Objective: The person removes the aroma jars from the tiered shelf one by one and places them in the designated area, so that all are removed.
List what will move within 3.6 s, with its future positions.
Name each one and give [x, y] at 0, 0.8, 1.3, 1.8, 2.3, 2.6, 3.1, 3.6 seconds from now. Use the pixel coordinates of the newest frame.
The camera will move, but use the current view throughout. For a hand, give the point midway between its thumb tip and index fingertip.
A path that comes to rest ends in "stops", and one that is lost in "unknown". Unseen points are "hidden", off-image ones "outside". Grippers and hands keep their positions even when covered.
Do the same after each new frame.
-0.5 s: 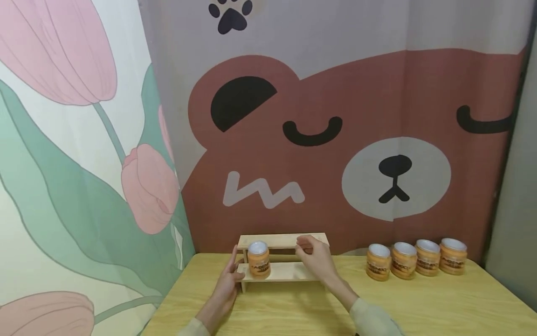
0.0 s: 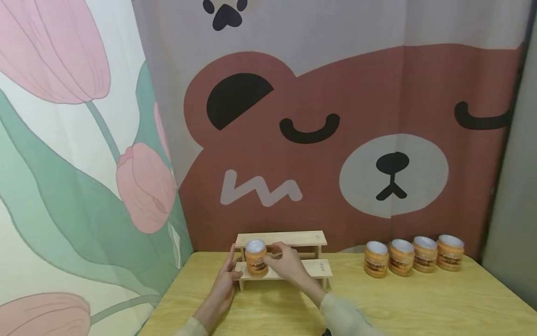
orange aroma jar: [257, 259] [257, 258] [260, 258] [277, 261] [310, 263] [333, 263] [352, 259] [351, 261]
right hand: [268, 252] [256, 259] [258, 261] [277, 262] [312, 264] [335, 265] [353, 261] [354, 262]

